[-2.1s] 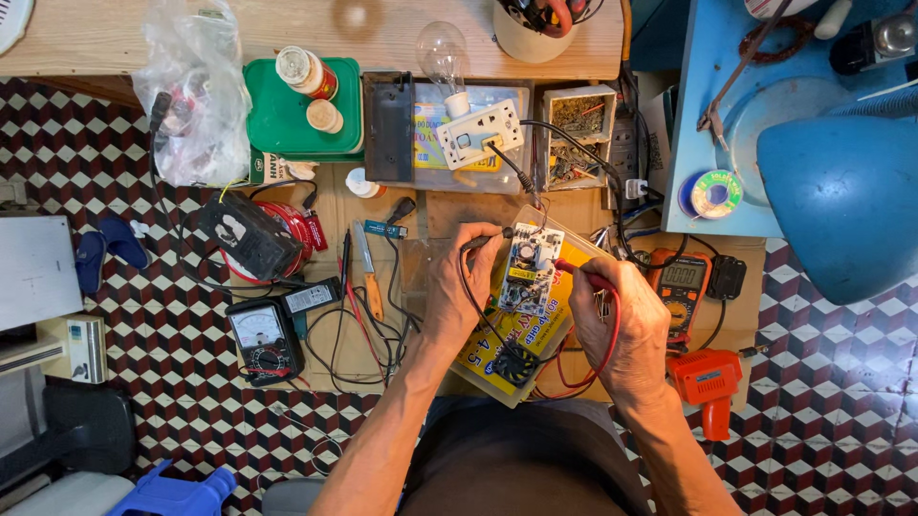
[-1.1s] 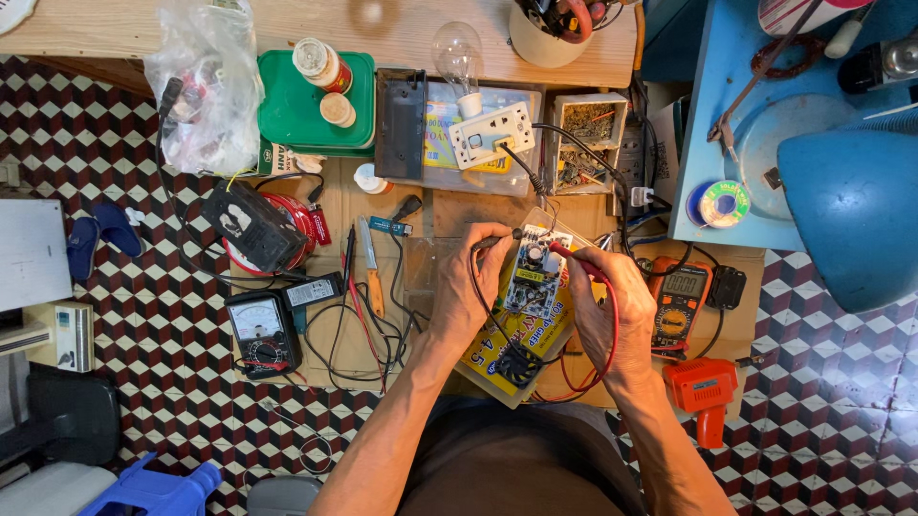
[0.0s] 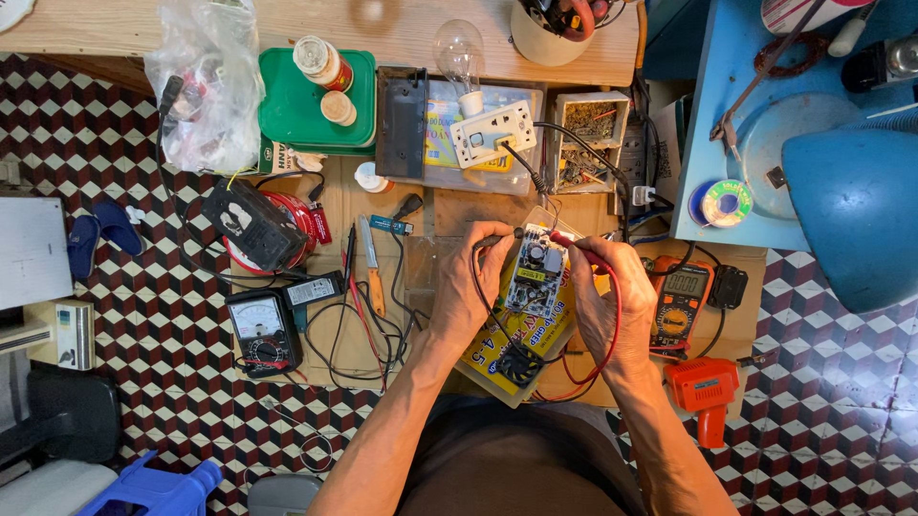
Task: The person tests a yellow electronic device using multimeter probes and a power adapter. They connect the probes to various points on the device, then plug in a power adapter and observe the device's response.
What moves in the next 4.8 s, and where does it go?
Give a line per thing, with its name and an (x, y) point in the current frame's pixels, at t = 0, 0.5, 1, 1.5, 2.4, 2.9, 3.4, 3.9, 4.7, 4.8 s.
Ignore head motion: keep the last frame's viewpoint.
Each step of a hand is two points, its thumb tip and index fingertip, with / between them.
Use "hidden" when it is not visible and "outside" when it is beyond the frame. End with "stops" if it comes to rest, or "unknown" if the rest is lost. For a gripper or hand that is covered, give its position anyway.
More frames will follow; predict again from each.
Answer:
right hand: (574, 253)/(585, 242) (571, 252)/(584, 240) (575, 250)/(584, 240) (579, 248)/(585, 237) (585, 244)/(592, 237) (577, 243)/(583, 234) (581, 239)/(587, 230) (586, 241)/(592, 232) (596, 247)/(601, 239) (596, 249)/(600, 242)

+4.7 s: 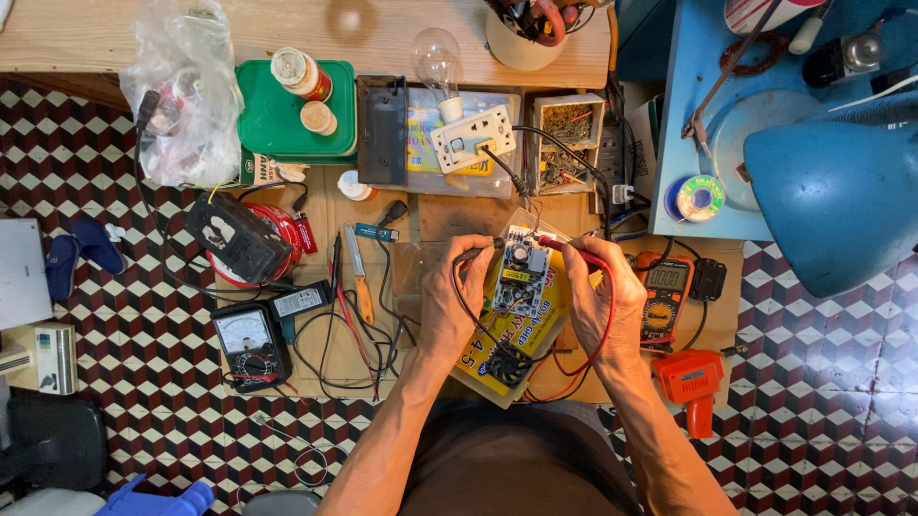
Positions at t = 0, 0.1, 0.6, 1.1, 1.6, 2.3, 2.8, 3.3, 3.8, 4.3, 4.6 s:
black multimeter probe: (480, 249) (481, 249) (481, 248) (490, 250) (490, 253) (474, 332) (480, 380) (484, 397) (476, 418) (464, 420) (466, 416)
red multimeter probe: (562, 248) (562, 248) (559, 246) (565, 246) (590, 261) (604, 337) (591, 362) (637, 381) (584, 414) (563, 425) (553, 420)
white circuit board: (522, 272) (522, 272) (522, 272) (540, 266) (543, 268) (530, 275) stops
left hand: (486, 253)/(485, 245) (487, 252)/(487, 244) (487, 254)/(486, 244) (494, 252)/(492, 241) (495, 256)/(492, 247) (477, 338)/(474, 322) (485, 390)/(479, 369) (486, 412)/(477, 389) (480, 428)/(471, 410) (469, 426)/(464, 409) (470, 423)/(465, 406)
right hand: (570, 251)/(575, 243) (571, 253)/(574, 246) (564, 249)/(572, 240) (565, 247)/(569, 236) (598, 269)/(605, 259) (608, 347)/(611, 329) (589, 371)/(590, 352) (647, 394)/(646, 374) (591, 421)/(592, 404) (561, 431)/(562, 418) (558, 432)/(556, 416)

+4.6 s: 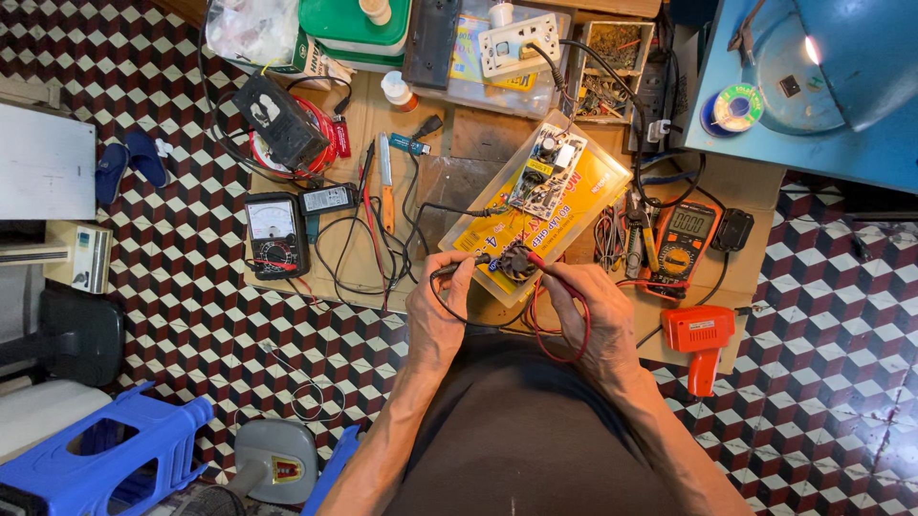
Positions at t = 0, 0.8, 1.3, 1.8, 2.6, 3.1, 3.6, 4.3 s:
black multimeter probe: (465, 264) (499, 226) (531, 189) (538, 162) (557, 144) (557, 146) (553, 149) (543, 155)
red multimeter probe: (546, 269) (619, 217) (626, 182) (619, 152) (618, 149) stops
left hand: (467, 265)/(465, 259) (502, 236)/(500, 222) (529, 203)/(526, 185) (536, 174)/(528, 161) (567, 151)/(560, 136) (566, 154)/(559, 139) (562, 156)/(555, 142) (550, 160)/(543, 146)
right hand: (549, 283)/(550, 265) (619, 234)/(625, 218) (629, 200)/(637, 183) (626, 167)/(627, 154) (628, 153)/(623, 149) (630, 150)/(625, 146) (631, 146)/(624, 144) (637, 146)/(629, 142)

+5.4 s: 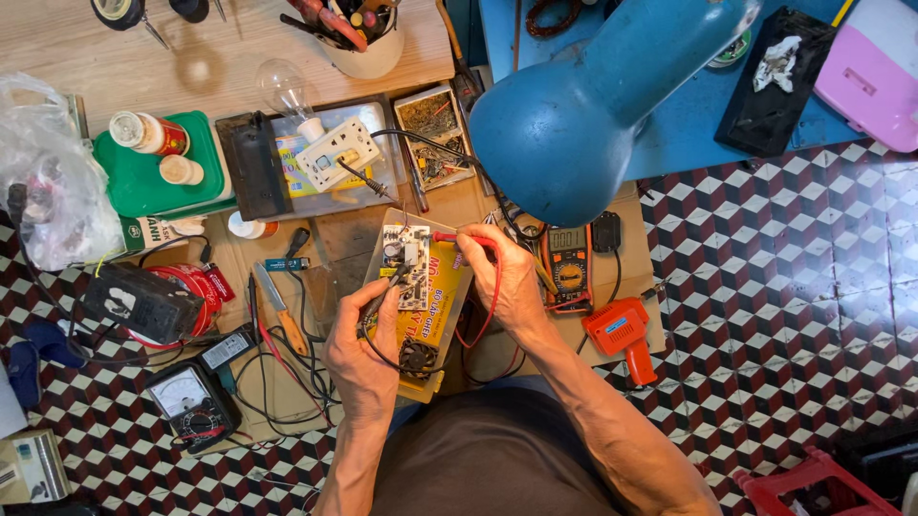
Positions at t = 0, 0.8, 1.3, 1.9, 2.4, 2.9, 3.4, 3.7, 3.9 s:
black multimeter probe: (389, 285) (384, 292) (343, 353) (347, 354) (346, 361) stops
red multimeter probe: (458, 238) (460, 237) (477, 293) (452, 324) (463, 315) (430, 338) (453, 332) (468, 329) (469, 328)
left hand: (392, 298)/(382, 285) (392, 303)/(383, 289) (346, 364)/(335, 356) (354, 363)/(345, 353) (351, 372)/(340, 363) (351, 381)/(342, 370) stops
right hand: (463, 242)/(460, 234) (467, 244)/(466, 234) (494, 299)/(494, 288) (464, 335)/(463, 315) (477, 325)/(476, 308) (435, 352)/(426, 332) (461, 347)/(458, 326) (473, 343)/(472, 323) (476, 343)/(474, 323)

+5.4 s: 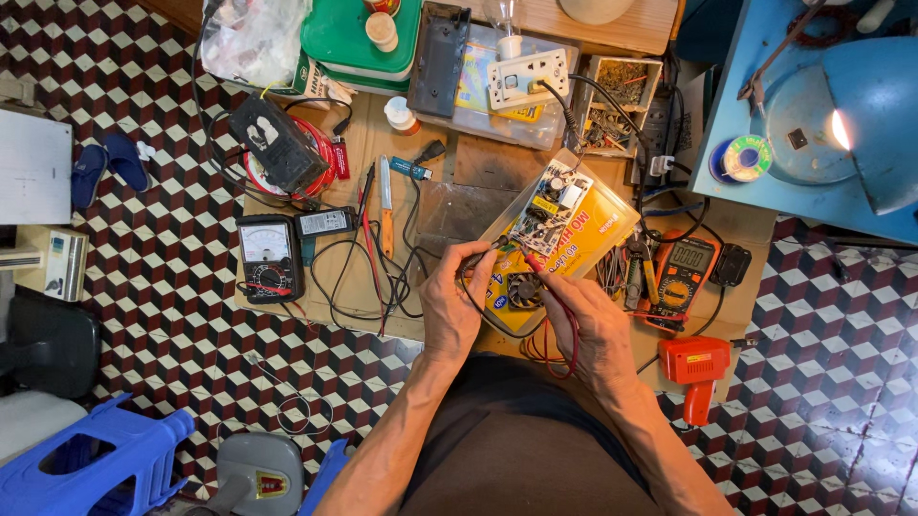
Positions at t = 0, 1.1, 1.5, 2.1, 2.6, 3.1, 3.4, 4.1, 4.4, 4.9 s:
black multimeter probe: (485, 252) (492, 249) (490, 248) (492, 246) (489, 249) (490, 248) (493, 247) (494, 245) (493, 245) (500, 237)
red multimeter probe: (542, 272) (558, 264) (558, 263) (545, 266) (552, 258) (549, 265) (554, 260) (555, 257) stops
right hand: (544, 296)/(545, 272) (560, 284)/(563, 261) (561, 284)/(565, 260) (548, 289)/(551, 266) (558, 279)/(560, 260) (556, 282)/(557, 262) (559, 278)/(561, 259) (560, 273)/(558, 256) (560, 273)/(558, 256) (551, 263)/(554, 241)

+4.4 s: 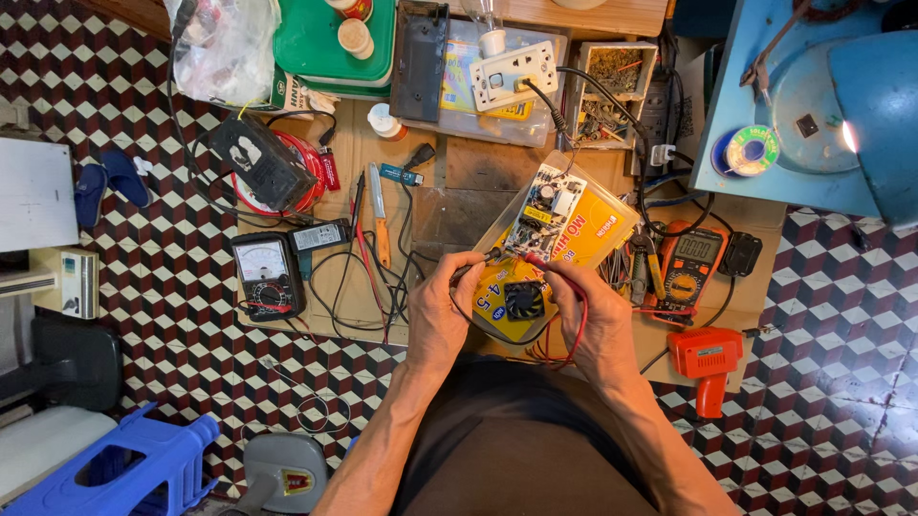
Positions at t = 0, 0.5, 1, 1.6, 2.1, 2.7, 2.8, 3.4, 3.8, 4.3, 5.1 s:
black multimeter probe: (480, 259) (487, 250) (495, 254) (496, 260) (483, 251) (494, 208) (496, 202) (498, 194) (498, 195) (490, 202) (506, 176)
red multimeter probe: (545, 267) (547, 263) (561, 277) (717, 316) (685, 283) (617, 192) (618, 180) (606, 173) (614, 191) (611, 192) (618, 202)
left hand: (482, 269)/(479, 256) (483, 258)/(482, 249) (493, 262)/(490, 253) (494, 265)/(489, 253) (483, 271)/(473, 250) (498, 217)/(490, 204) (500, 210)/(490, 198) (501, 200)/(495, 190) (501, 200)/(496, 190) (497, 202)/(491, 194) (505, 189)/(499, 177)
right hand: (553, 283)/(550, 265) (542, 275)/(543, 252) (558, 299)/(565, 269) (692, 338)/(713, 309) (687, 315)/(695, 286) (629, 204)/(629, 188) (634, 192)/(631, 180) (620, 177)/(618, 167) (628, 200)/(623, 192) (625, 206)/(625, 190) (634, 222)/(635, 206)

